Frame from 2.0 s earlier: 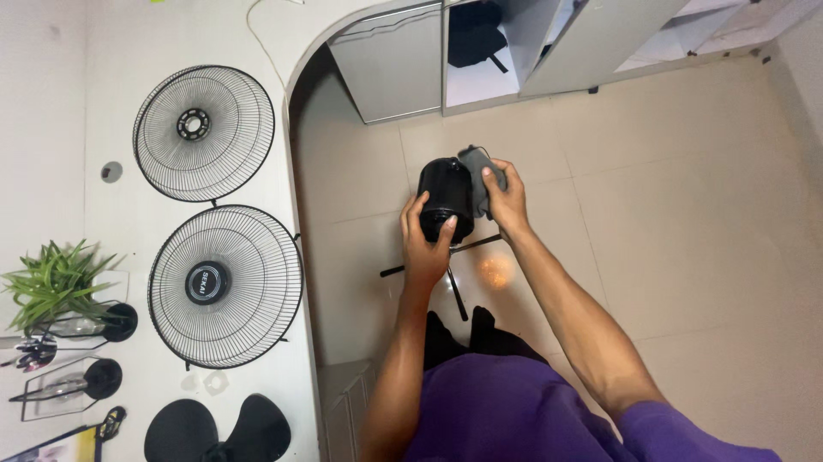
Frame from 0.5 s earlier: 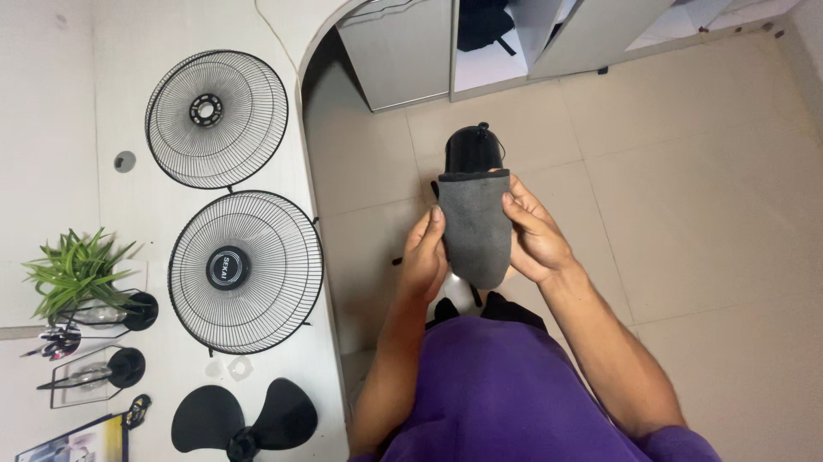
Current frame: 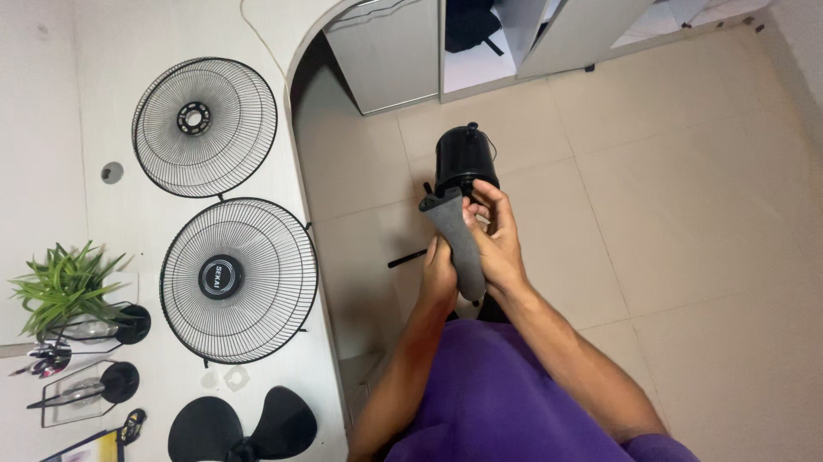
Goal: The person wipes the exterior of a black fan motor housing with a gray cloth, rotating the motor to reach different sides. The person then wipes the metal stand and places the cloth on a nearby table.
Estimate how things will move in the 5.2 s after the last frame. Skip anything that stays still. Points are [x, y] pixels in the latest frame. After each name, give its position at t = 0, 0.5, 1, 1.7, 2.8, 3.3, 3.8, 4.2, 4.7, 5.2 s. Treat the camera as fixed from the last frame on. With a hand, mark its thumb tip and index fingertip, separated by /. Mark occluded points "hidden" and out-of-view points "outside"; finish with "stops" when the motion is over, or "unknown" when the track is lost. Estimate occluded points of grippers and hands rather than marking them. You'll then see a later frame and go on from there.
gray cloth: [457, 241] [439, 229] [443, 252] [449, 174] [445, 193] [443, 221] [454, 211] [458, 218] [454, 228] [451, 213]
left hand: [445, 225]/[462, 207] [419, 224]/[427, 210] [416, 280]/[432, 228] [436, 218]/[444, 175] [452, 217]/[442, 183] [440, 243]/[439, 221] [457, 224]/[450, 204] [464, 241]/[451, 217] [459, 242]/[451, 216] [454, 231]/[447, 194]
right hand: [464, 211]/[475, 184] [450, 243]/[456, 214] [460, 237]/[457, 204] [475, 162]/[466, 144] [498, 164]/[480, 148] stops

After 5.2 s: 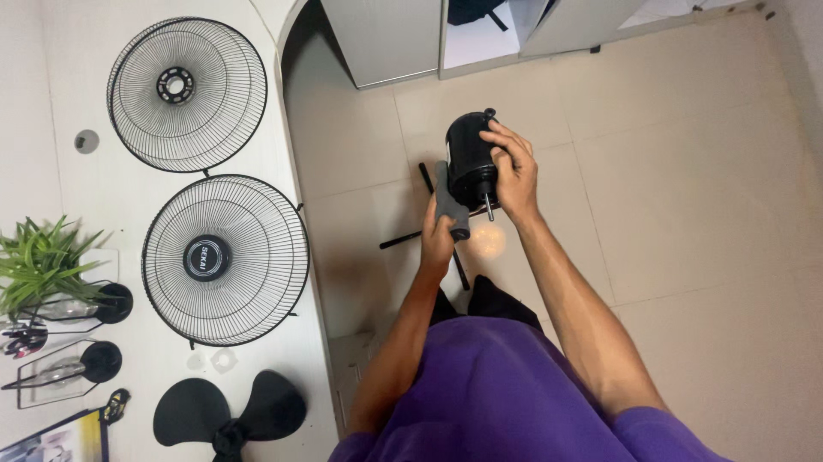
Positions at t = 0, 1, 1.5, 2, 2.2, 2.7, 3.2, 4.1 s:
gray cloth: [449, 203] [436, 176] [442, 179] [442, 180] [449, 153] [436, 167] [457, 143] [458, 191]
left hand: [450, 222]/[445, 183] [434, 201]/[435, 169] [436, 183]/[436, 151] [452, 195]/[440, 174] [453, 169]/[444, 145] [437, 177]/[433, 168] [451, 154]/[457, 133] [459, 209]/[472, 188]

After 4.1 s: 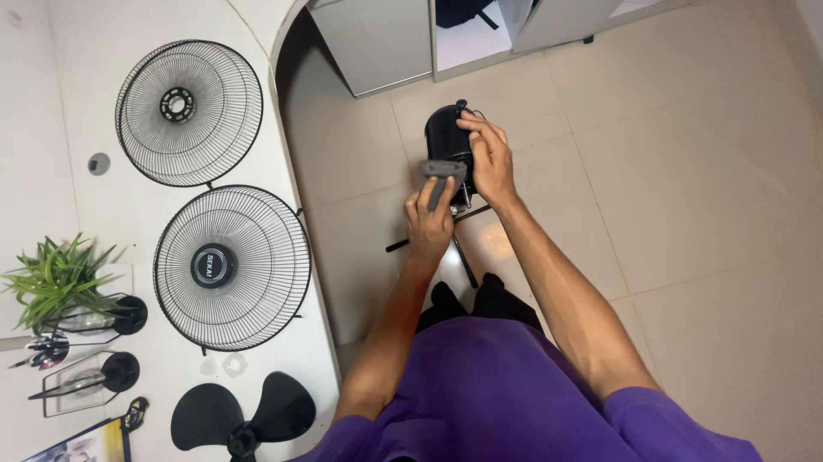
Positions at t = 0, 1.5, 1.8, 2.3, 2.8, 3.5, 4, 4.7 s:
gray cloth: [441, 181] [437, 186] [413, 201] [435, 163] [421, 169] [429, 192] [454, 182] [455, 213]
left hand: [444, 200]/[453, 178] [448, 204]/[449, 183] [419, 212]/[413, 189] [430, 180]/[430, 155] [418, 187]/[419, 163] [424, 198]/[418, 174] [457, 207]/[462, 181] [449, 216]/[439, 197]

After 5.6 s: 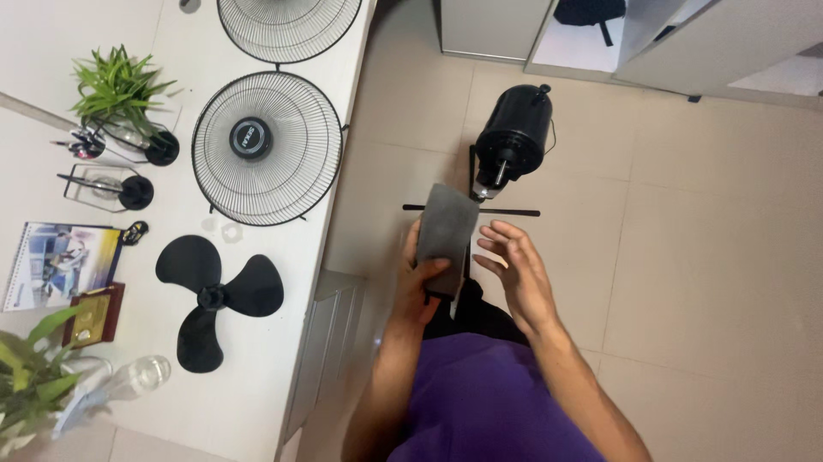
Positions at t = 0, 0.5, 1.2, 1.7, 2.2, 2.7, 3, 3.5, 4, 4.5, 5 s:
gray cloth: [445, 237] [427, 267] [340, 319] [319, 360] [291, 435] outside outside outside outside [159, 444] [161, 429]
clear spray bottle with pale blue trigger: [126, 384] [126, 384] [126, 384] [126, 384] [126, 384] [126, 384] [126, 384] [107, 426] [59, 452] [108, 457] outside
left hand: [445, 264]/[437, 219] [429, 304]/[420, 258] [368, 346]/[354, 321] [323, 386]/[309, 353] [275, 434]/[279, 405] outside outside outside outside [173, 448]/[144, 425] [134, 461]/[144, 413]
right hand: [513, 242]/[491, 224] [440, 249]/[435, 235] [336, 280]/[324, 286] [305, 329]/[297, 332] [271, 409]/[270, 407] [183, 422]/[173, 415] [145, 414]/[134, 386] [141, 406]/[136, 394] [119, 424]/[113, 403] [154, 422]/[142, 392] [211, 454]/[184, 427]

